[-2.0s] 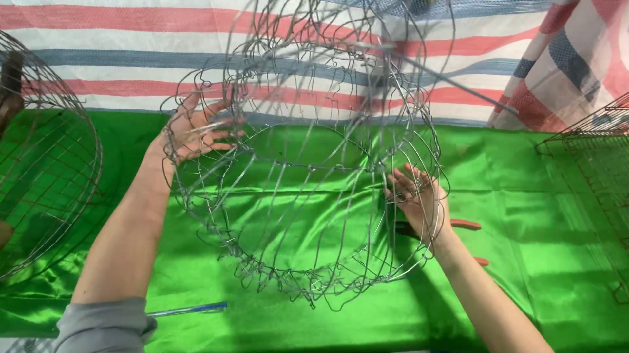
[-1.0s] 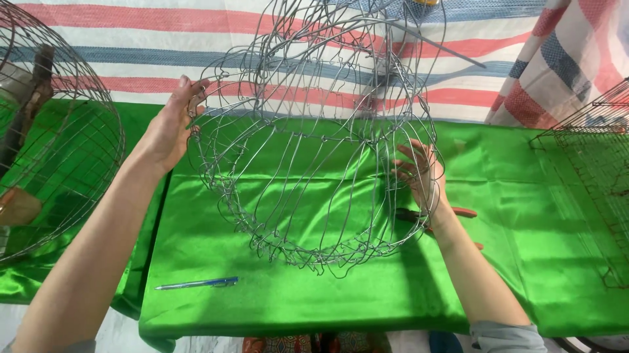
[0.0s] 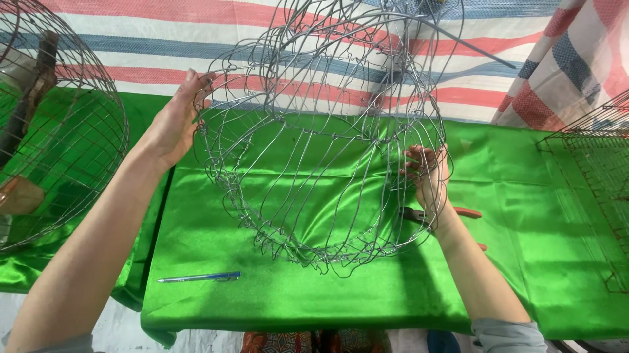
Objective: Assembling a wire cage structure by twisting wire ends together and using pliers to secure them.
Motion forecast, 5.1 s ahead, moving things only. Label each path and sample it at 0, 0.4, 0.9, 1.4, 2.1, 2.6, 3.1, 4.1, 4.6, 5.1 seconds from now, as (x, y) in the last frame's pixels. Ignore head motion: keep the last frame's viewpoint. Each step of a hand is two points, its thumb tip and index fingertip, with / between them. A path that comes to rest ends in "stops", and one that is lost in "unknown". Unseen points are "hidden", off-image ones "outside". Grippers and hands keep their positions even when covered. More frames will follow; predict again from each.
right hand: (445, 146)/(415, 149) (446, 146)/(414, 150) (445, 147)/(423, 147) (446, 143)/(422, 148) (448, 145)/(426, 152) (434, 146)/(421, 144) (435, 141)/(421, 141) (432, 132)/(412, 133) (440, 132)/(415, 135) (441, 134)/(412, 137)

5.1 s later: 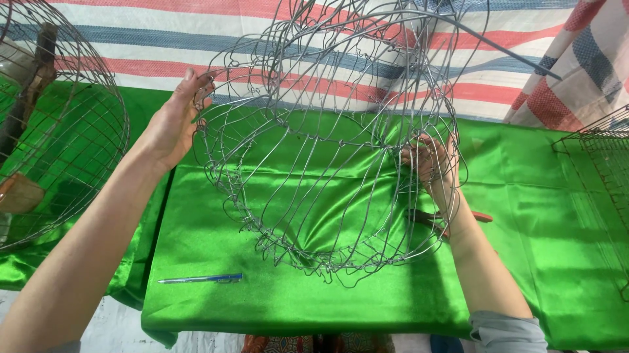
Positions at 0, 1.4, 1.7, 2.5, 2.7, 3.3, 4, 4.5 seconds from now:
silver wire cage frame: (332, 132) (330, 133) (331, 133) (335, 120) (337, 125) (338, 129) (345, 153) (345, 153)
left hand: (186, 70)/(207, 75) (189, 76)/(203, 71) (189, 76)/(213, 73) (186, 164)/(181, 144) (197, 190)/(199, 170) (203, 177)/(215, 168) (171, 172)/(161, 144) (198, 122)/(181, 73)
right hand: (453, 134)/(422, 137) (454, 135)/(423, 144) (451, 141)/(429, 148) (461, 133)/(440, 134) (460, 122)/(421, 126) (452, 112)/(415, 117) (507, 136)/(482, 133) (517, 170)/(483, 157)

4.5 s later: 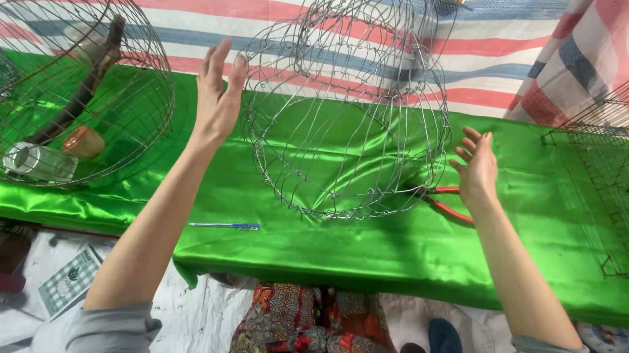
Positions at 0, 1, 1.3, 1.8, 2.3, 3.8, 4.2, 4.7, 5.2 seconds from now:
silver wire cage frame: (349, 106) (342, 101) (343, 109) (336, 100) (329, 104) (333, 109) stops
left hand: (240, 63)/(228, 37) (223, 69)/(222, 63) (222, 61)/(218, 49) (234, 52)/(232, 40) (217, 61)/(225, 50) (223, 68)/(228, 54) (240, 80)/(231, 57) (243, 94)/(229, 75) (239, 96)/(228, 76)
right hand: (488, 136)/(464, 130) (431, 111)/(405, 119) (435, 108)/(405, 121) (430, 112)/(399, 129) (409, 122)/(392, 130) (407, 131)/(391, 135) (421, 125)/(398, 134) (439, 121)/(418, 126) (439, 115)/(414, 117)

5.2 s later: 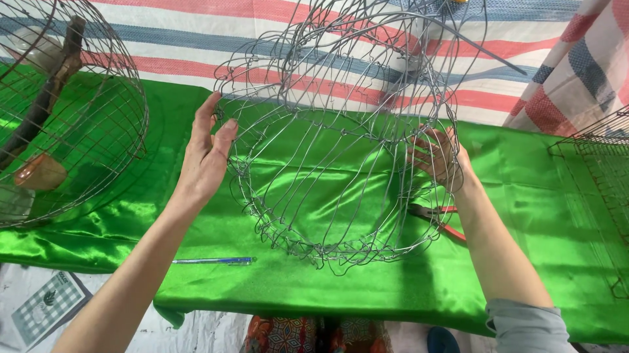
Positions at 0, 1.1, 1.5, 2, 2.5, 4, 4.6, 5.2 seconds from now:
left hand: (233, 121)/(218, 94) (232, 120)/(220, 92) (235, 119)/(221, 91) (233, 117)/(221, 89) (230, 118)/(220, 92) (220, 127)/(211, 99) (221, 131)/(213, 101) (212, 145)/(207, 125)
right hand: (450, 125)/(422, 126) (446, 127)/(426, 133) (466, 116)/(437, 114) (461, 97)/(433, 104) (461, 119)/(435, 113) (447, 147)/(434, 136) (440, 153)/(429, 139) (437, 155)/(424, 146)

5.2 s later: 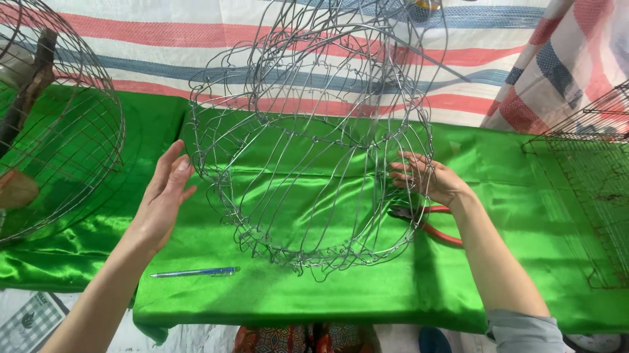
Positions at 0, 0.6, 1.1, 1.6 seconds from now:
left hand: (184, 163)/(179, 142) (191, 185)/(192, 165) (201, 193)/(199, 172) (202, 199)/(206, 179)

